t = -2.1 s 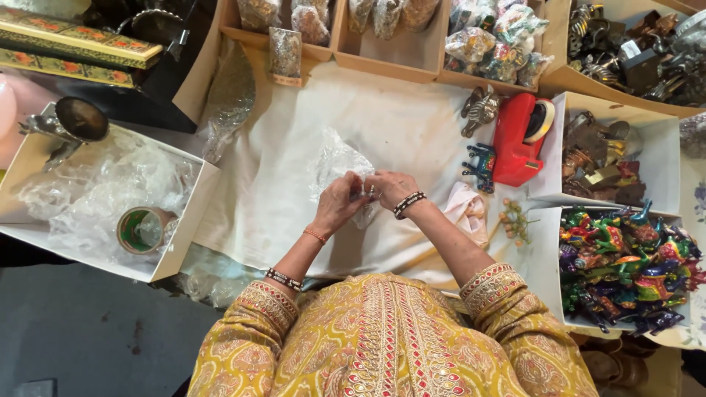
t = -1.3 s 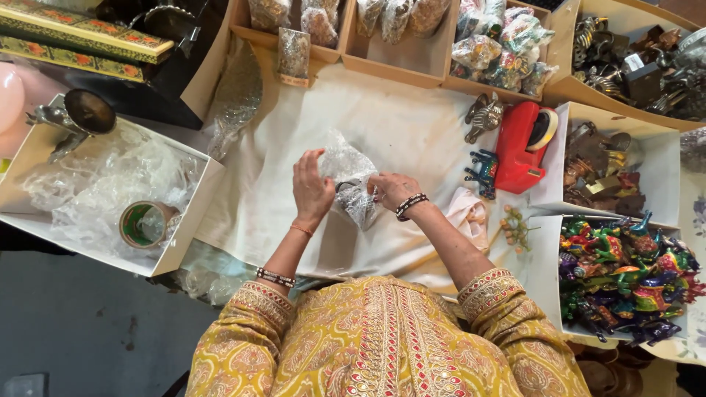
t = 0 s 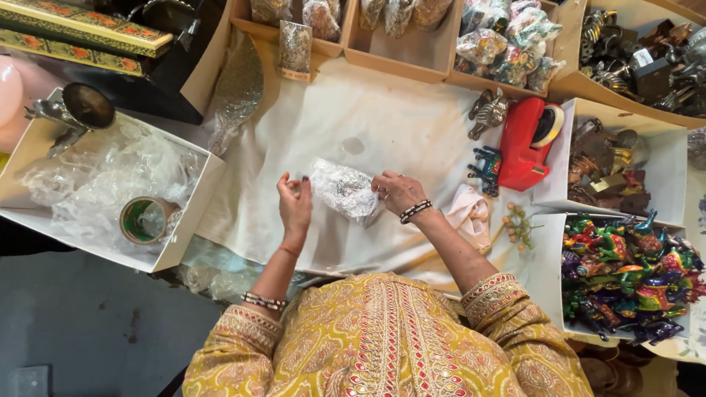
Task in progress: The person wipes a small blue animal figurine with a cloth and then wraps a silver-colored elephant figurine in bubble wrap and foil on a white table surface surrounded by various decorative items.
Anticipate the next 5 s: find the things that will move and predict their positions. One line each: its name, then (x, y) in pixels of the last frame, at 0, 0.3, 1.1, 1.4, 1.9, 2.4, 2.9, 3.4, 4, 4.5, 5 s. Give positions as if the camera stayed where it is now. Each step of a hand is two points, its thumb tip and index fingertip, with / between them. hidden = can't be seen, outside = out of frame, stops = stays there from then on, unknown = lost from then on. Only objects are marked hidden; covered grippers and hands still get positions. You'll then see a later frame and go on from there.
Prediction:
bubble-wrapped silver figurine: (346, 191) (350, 190) (361, 186) (362, 186) (369, 189) (363, 196) (369, 192) stops
left hand: (308, 179)/(289, 174) (334, 175)/(295, 158) (381, 206)/(369, 190) (370, 209)/(373, 194) (371, 210)/(376, 208) (357, 217)/(335, 190) (370, 206)/(371, 201) (375, 215)/(373, 204) (364, 208)/(362, 205) (369, 207)/(367, 204) (373, 212)/(373, 203)
right hand: (381, 194)/(376, 189) (382, 194)/(376, 189) (383, 193)/(378, 186) (385, 194)/(382, 191) (386, 207)/(373, 194) stops

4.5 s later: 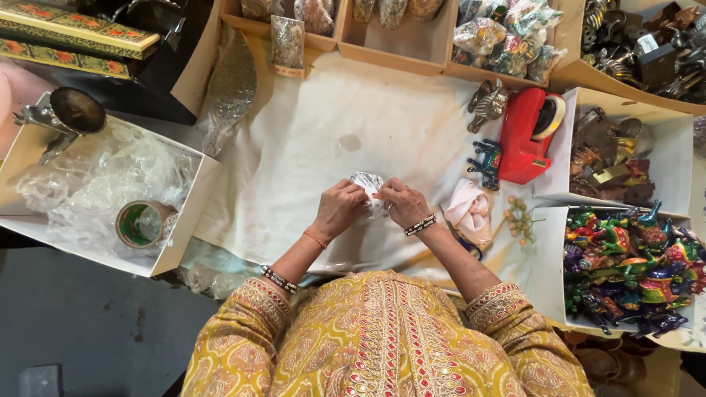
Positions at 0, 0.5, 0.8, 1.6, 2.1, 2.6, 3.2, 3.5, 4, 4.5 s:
left hand: (366, 204)/(363, 201) (370, 210)/(370, 200) (375, 217)/(374, 194) (376, 217)/(375, 193) (378, 216)/(375, 194) (375, 215)/(371, 196) (374, 215)/(367, 190) (359, 213)/(372, 192) stops
right hand: (386, 202)/(379, 197) (386, 202)/(380, 194) (386, 199)/(386, 195) (379, 210)/(379, 202) (379, 204)/(383, 201) (375, 201)/(369, 186) (380, 201)/(367, 186) (381, 204)/(375, 188) (374, 201)/(373, 187) (379, 188)/(376, 173)

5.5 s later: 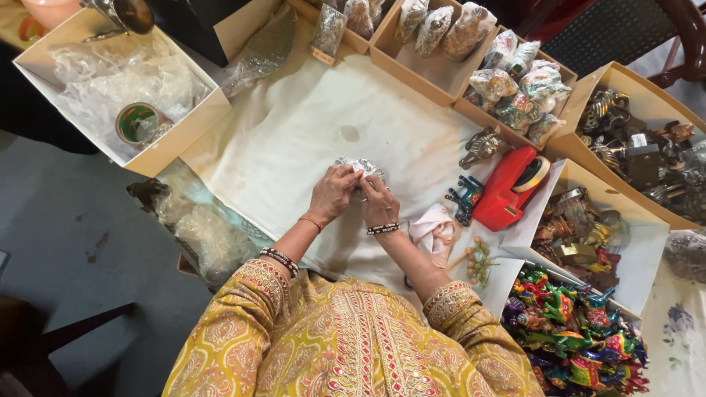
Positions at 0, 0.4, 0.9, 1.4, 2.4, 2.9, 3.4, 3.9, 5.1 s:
strip of clear tape: hidden hidden hidden hidden hidden (525, 196) (504, 214) (497, 216) (371, 185)
right hand: (363, 188)/(360, 176) (366, 194)/(361, 181) (381, 206)/(379, 198) (366, 206)/(363, 188) (520, 199)/(521, 205) (523, 201)/(522, 205) (505, 213)/(500, 219) (496, 216)/(490, 221) (363, 180)/(374, 192)

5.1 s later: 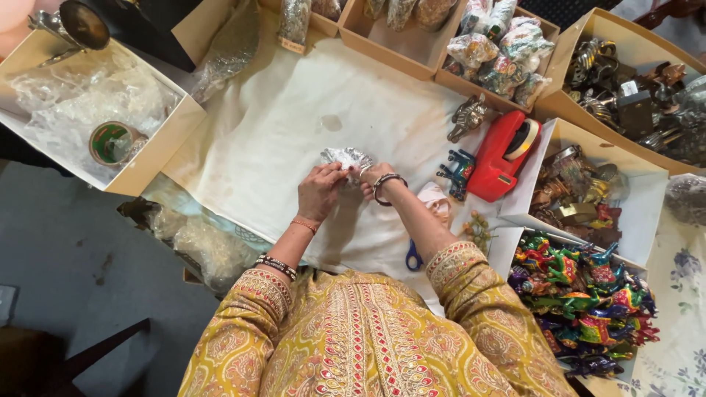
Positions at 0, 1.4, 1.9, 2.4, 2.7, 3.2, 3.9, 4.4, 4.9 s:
strip of clear tape: hidden hidden hidden hidden hidden hidden hidden (523, 165) (501, 189)
right hand: (351, 169)/(364, 180) (353, 182)/(354, 170) (359, 173)/(354, 160) (361, 190)/(354, 173) (365, 192)/(354, 173) (437, 180)/(435, 174) (510, 171)/(515, 176) (524, 172)/(520, 177) (501, 188)/(498, 195)

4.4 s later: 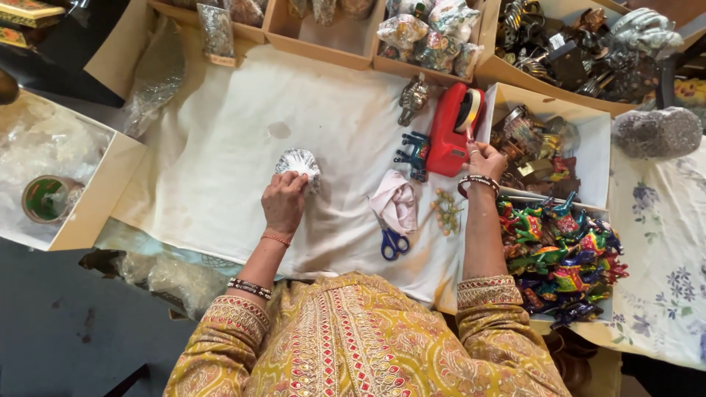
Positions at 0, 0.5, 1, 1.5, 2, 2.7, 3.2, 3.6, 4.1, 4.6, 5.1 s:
bubble-wrapped silver figurine: (298, 168) (298, 168) (297, 168) (295, 168) (294, 169) (293, 168) (291, 165) (258, 161) (245, 166) stops
strip of clear tape: (470, 133) (455, 161) (444, 164) (306, 179) (309, 179) (312, 182) hidden hidden hidden hidden hidden
left hand: (305, 183)/(306, 178) (304, 182)/(305, 180) (303, 183)/(304, 179) (301, 186)/(302, 183) (300, 185)/(301, 185) (300, 187)/(301, 180) (307, 192)/(299, 175) (251, 164)/(244, 160) (221, 169)/(231, 169) (223, 167)/(237, 172) (224, 169)/(236, 173)
right hand: (472, 140)/(470, 146) (455, 161)/(454, 168) (439, 163)/(440, 166) (310, 178)/(314, 183) (311, 178)/(315, 184) (315, 183)/(321, 192) (332, 183)/(332, 192) stops

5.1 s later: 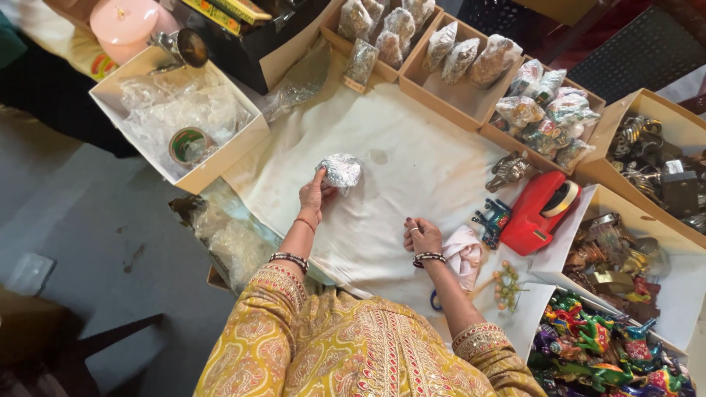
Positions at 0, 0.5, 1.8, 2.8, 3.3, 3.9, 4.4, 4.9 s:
bubble-wrapped silver figurine: (340, 172) (342, 171) (344, 179) (423, 46) (430, 39) (434, 51) (434, 65) (434, 65)
left hand: (323, 169)/(328, 175) (319, 163)/(330, 174) (332, 170)/(327, 183) (427, 47)/(409, 40) (436, 49)/(417, 42) (443, 60)/(420, 49) (434, 82)/(423, 56) (352, 186)/(355, 159)
right hand: (411, 217)/(406, 227) (413, 216)/(407, 225) (400, 193)/(419, 176) stops

